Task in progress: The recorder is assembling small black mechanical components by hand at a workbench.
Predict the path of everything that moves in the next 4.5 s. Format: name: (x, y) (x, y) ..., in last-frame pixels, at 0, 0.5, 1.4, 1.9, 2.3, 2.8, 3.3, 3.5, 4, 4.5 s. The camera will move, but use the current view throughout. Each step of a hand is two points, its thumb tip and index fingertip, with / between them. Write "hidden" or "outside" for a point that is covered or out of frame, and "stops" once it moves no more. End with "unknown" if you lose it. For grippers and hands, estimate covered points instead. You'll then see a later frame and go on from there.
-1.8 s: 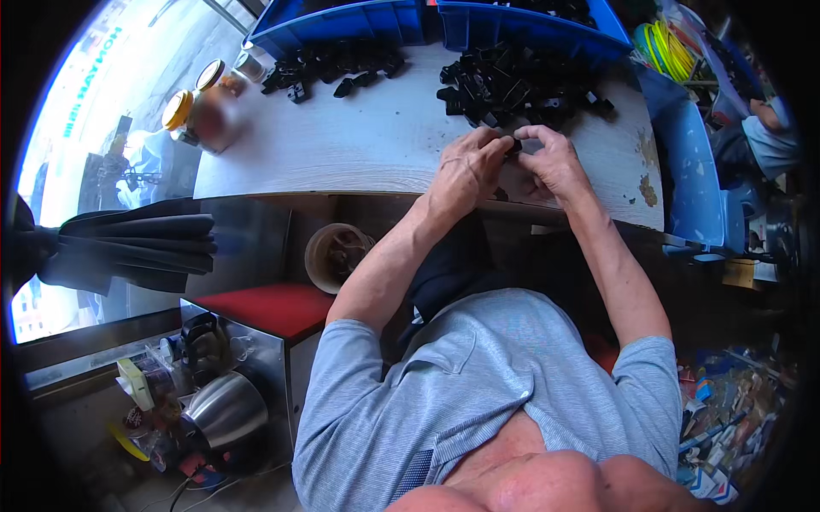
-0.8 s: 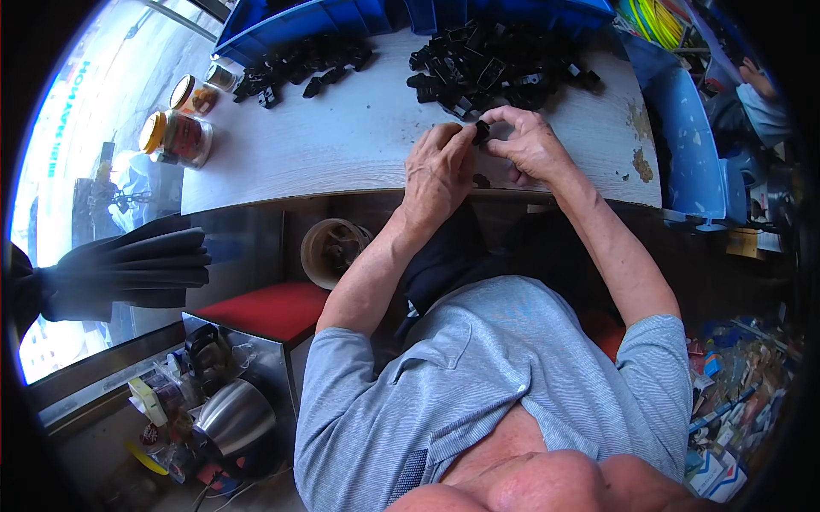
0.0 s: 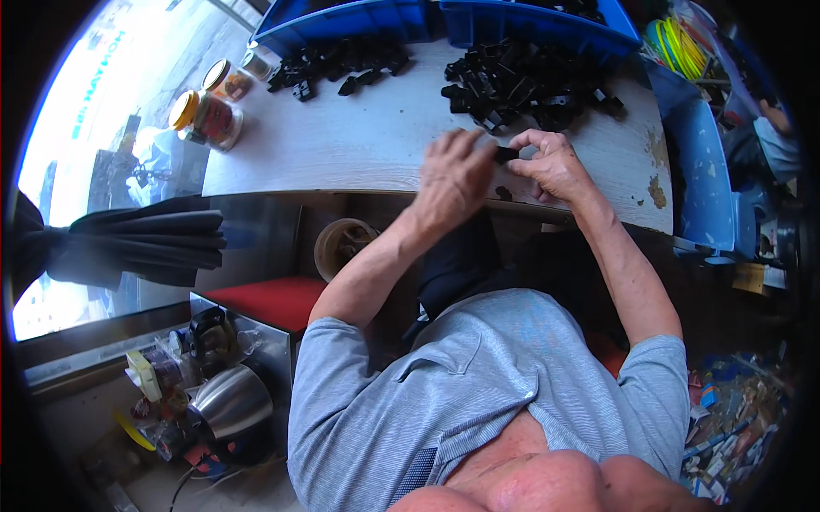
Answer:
black plastic housing: (506, 155) (643, 125) hidden hidden hidden hidden hidden hidden hidden hidden
small black insert: (369, 78) (378, 81) (406, 105) (423, 121) (512, 146) hidden hidden hidden hidden hidden
black plastic housing: (612, 106) (612, 106) (606, 122) (607, 120) (566, 152) (563, 158) (565, 162) (558, 160) hidden hidden
small black insert: (348, 86) (348, 86) (348, 86) (348, 86) (348, 86) (348, 86) (348, 86) (348, 86) (381, 104) (411, 122)
left hand: (482, 160)/(493, 137) (379, 95)/(389, 78) (413, 129)/(422, 111) (406, 131)/(418, 111) (496, 156)/(507, 139) (540, 164)/(557, 146) (544, 178)/(562, 152) (533, 168)/(549, 140) (355, 104)/(357, 89) (405, 131)/(408, 111)
right hand: (511, 163)/(512, 147) (646, 127)/(651, 128) (612, 120)/(614, 126) (606, 126)/(616, 124) (571, 163)/(574, 152) (565, 171)/(557, 152) (565, 172)/(559, 157) (563, 170)/(563, 157) (643, 130)/(646, 132) (542, 127)/(548, 130)

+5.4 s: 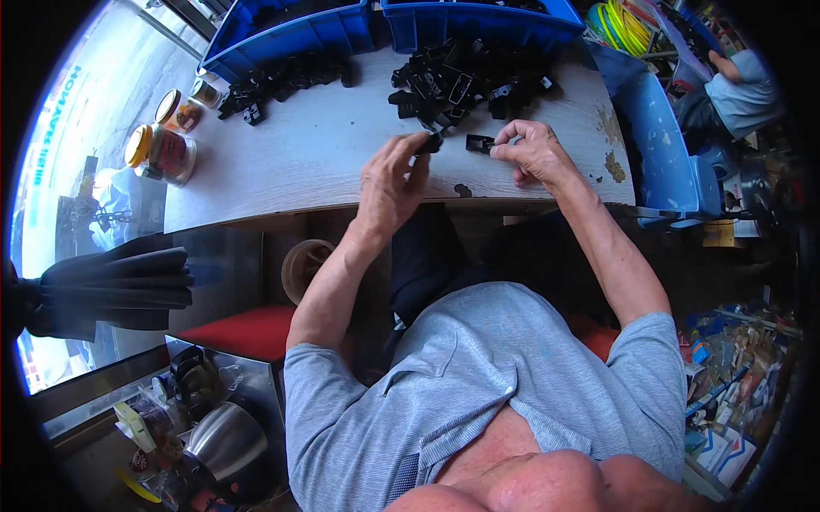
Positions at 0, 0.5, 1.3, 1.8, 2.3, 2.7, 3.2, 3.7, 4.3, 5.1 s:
black plastic housing: (479, 143) (495, 145) (556, 112) (607, 112) stops
small black insert: (347, 76) (347, 76) (347, 76) (348, 83) (357, 77) (352, 82) (453, 130) hidden hidden hidden
black plastic housing: hidden hidden hidden (500, 108) (488, 112) (487, 122) (479, 138) (480, 136) stops
left hand: (422, 155)/(427, 133) (474, 158)/(492, 134) (343, 81)/(335, 81) (351, 92)/(342, 82) (356, 91)/(352, 78) (352, 89)/(345, 78) (452, 148)/(446, 125) (466, 147)/(466, 131) (466, 147)/(471, 128) (464, 167)/(475, 135)
right hand: (494, 151)/(499, 147) (498, 158)/(490, 139) (562, 119)/(565, 115) (523, 111)/(531, 113) (489, 111)/(499, 118) (492, 119)/(497, 126) (490, 146)/(492, 133) (480, 147)/(474, 130) (483, 145)/(478, 124) (480, 151)/(477, 134)

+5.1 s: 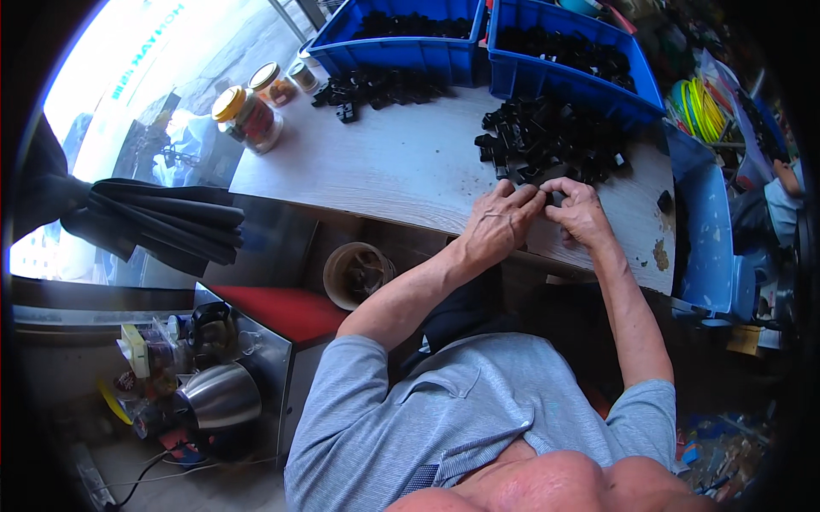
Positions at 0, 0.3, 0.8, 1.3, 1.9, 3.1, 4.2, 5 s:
black plastic housing: (553, 198) (541, 196) (563, 189) (660, 204) (657, 215) stops
small black insert: hidden hidden (391, 120) (413, 136) (408, 122) (551, 193) hidden hidden
black plastic housing: hidden hidden hidden (564, 183) (570, 182) (561, 196) (652, 195) hidden
small black insert: hidden hidden hidden (393, 117) (393, 117) (393, 117) hidden (429, 149)
left hand: (526, 221)/(544, 194) (411, 126)/(405, 105) (387, 142)/(395, 121) (406, 143)/(410, 129) (403, 131)/(404, 115) (539, 199)/(551, 181) (393, 121)/(398, 106) (425, 158)/(425, 148)
right hand: (544, 210)/(546, 193) (545, 209)/(551, 196) (565, 201)/(571, 192) (669, 202)/(671, 203) (574, 196)/(576, 171) (564, 210)/(563, 193) (649, 200)/(652, 198) (581, 178)/(594, 180)

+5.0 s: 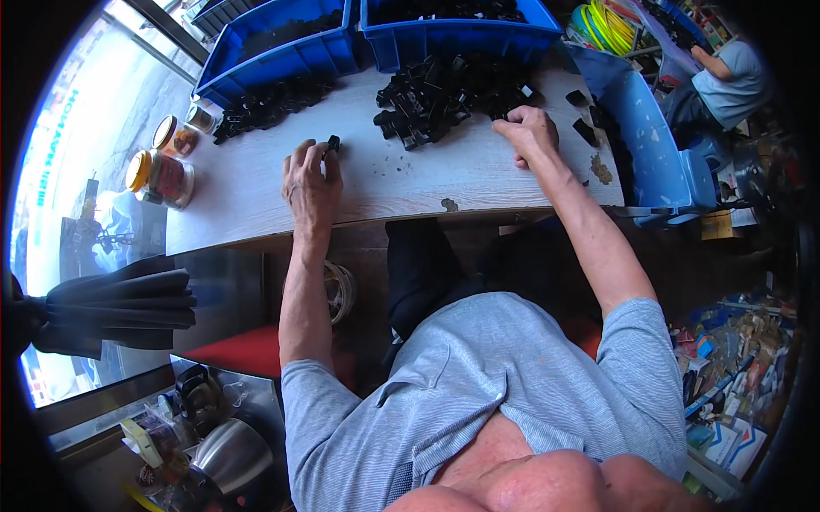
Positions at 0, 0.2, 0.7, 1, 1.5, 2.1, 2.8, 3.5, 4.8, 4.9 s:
small black insert: (333, 145) (330, 149) (330, 149) (372, 148) (452, 152) hidden hidden hidden hidden hidden
black plastic housing: (500, 118) (503, 125) (496, 157) (472, 153) (476, 155) (490, 160) (563, 120) hidden hidden hidden
small black insert: hidden hidden hidden hidden hidden hidden hidden (326, 110) (485, 154) (486, 153)
left hand: (332, 155)/(330, 146) (403, 173)/(404, 156) (481, 160)/(484, 148) (355, 147)/(344, 128) (436, 162)/(444, 144) (465, 180)/(485, 153) (307, 115)/(309, 92) (318, 115)/(321, 104) (471, 159)/(479, 143) (475, 157)/(485, 143)
right hand: (495, 122)/(510, 120) (507, 132)/(514, 137) (497, 148)/(504, 163) (488, 152)/(496, 143) (481, 168)/(480, 152) (485, 170)/(479, 157) (561, 122)/(566, 120) (559, 100)/(568, 92) (497, 166)/(498, 153) (498, 166)/(497, 152)

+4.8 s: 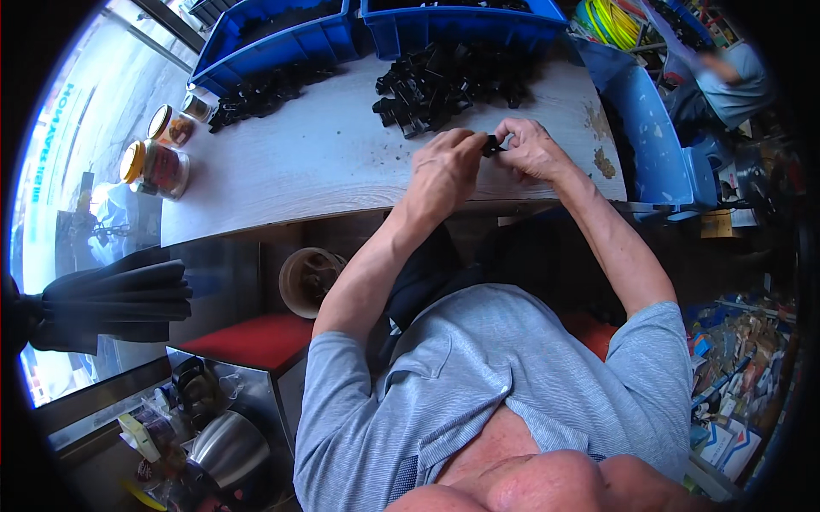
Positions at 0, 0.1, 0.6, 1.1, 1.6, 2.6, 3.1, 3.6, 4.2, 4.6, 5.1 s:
black plastic housing: (496, 146) (497, 144) (507, 147) (506, 149) (506, 149) (511, 128) hidden hidden hidden hidden hidden
small black insert: hidden hidden hidden hidden hidden hidden hidden (345, 98) (374, 149) (383, 153) (417, 151)
black plastic housing: hidden hidden hidden hidden hidden hidden hidden (504, 103) (489, 122) (488, 127) (489, 135)
left hand: (472, 149)/(481, 134) (476, 148)/(487, 133) (485, 161)/(501, 143) (485, 165)/(500, 143) (481, 165)/(501, 143) (325, 83)/(330, 65) (336, 92)/(341, 83) (342, 107)/(338, 93) (374, 161)/(365, 144) (381, 165)/(374, 147) (412, 163)/(410, 141)
right hand: (499, 157)/(500, 144) (500, 157)/(499, 143) (503, 160)/(498, 146) (505, 161)/(498, 148) (499, 161)/(496, 147) (510, 136)/(516, 129) (586, 103)/(589, 106) (507, 100)/(512, 104) (508, 126)/(511, 113) (491, 135)/(487, 115) (490, 139)/(493, 122)

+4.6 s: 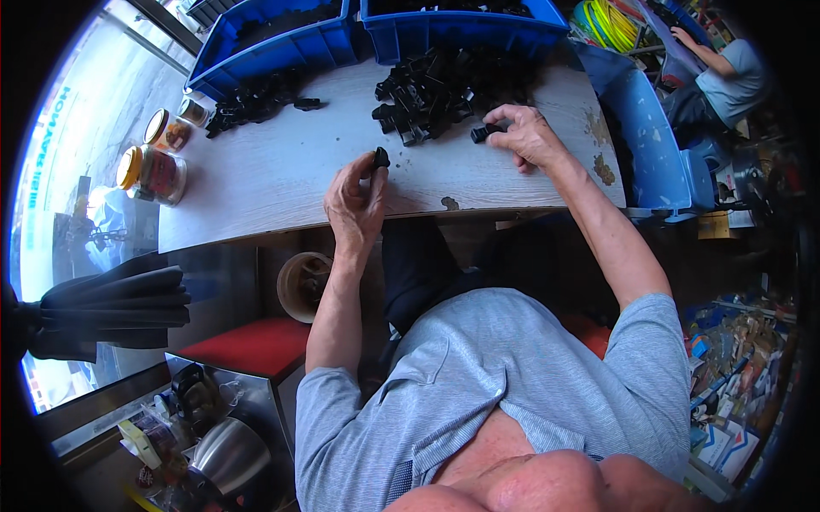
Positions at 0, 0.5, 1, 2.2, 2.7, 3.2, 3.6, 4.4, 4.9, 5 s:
small black insert: (381, 159) (415, 157) hidden hidden hidden hidden hidden hidden hidden hidden
small black insert: (307, 104) (307, 104) (307, 104) (317, 101) (361, 115) (367, 139) (374, 143) (393, 151) stops
tiny black plastic scrap: hidden (516, 110) (516, 110) (516, 110) (513, 107) (473, 120) (256, 214) hidden hidden hidden
black plastic housing: hidden hidden hidden hidden hidden hidden hidden (525, 93) (519, 105) (512, 108)
left hand: (378, 171)/(372, 153) (410, 170)/(408, 147) (471, 148)/(483, 131) (331, 114)/(324, 105) (352, 134)/(357, 114) (376, 144)/(373, 129) (402, 166)/(389, 143) (389, 167)/(387, 150) stops
right hand: (489, 140)/(485, 120) (488, 144)/(491, 126) (493, 152)/(486, 138) (569, 113)/(572, 114) (510, 117)/(514, 113) (485, 118)/(489, 112) (291, 190)/(299, 171) (529, 103)/(525, 78) (516, 113)/(527, 110) (511, 118)/(522, 116)

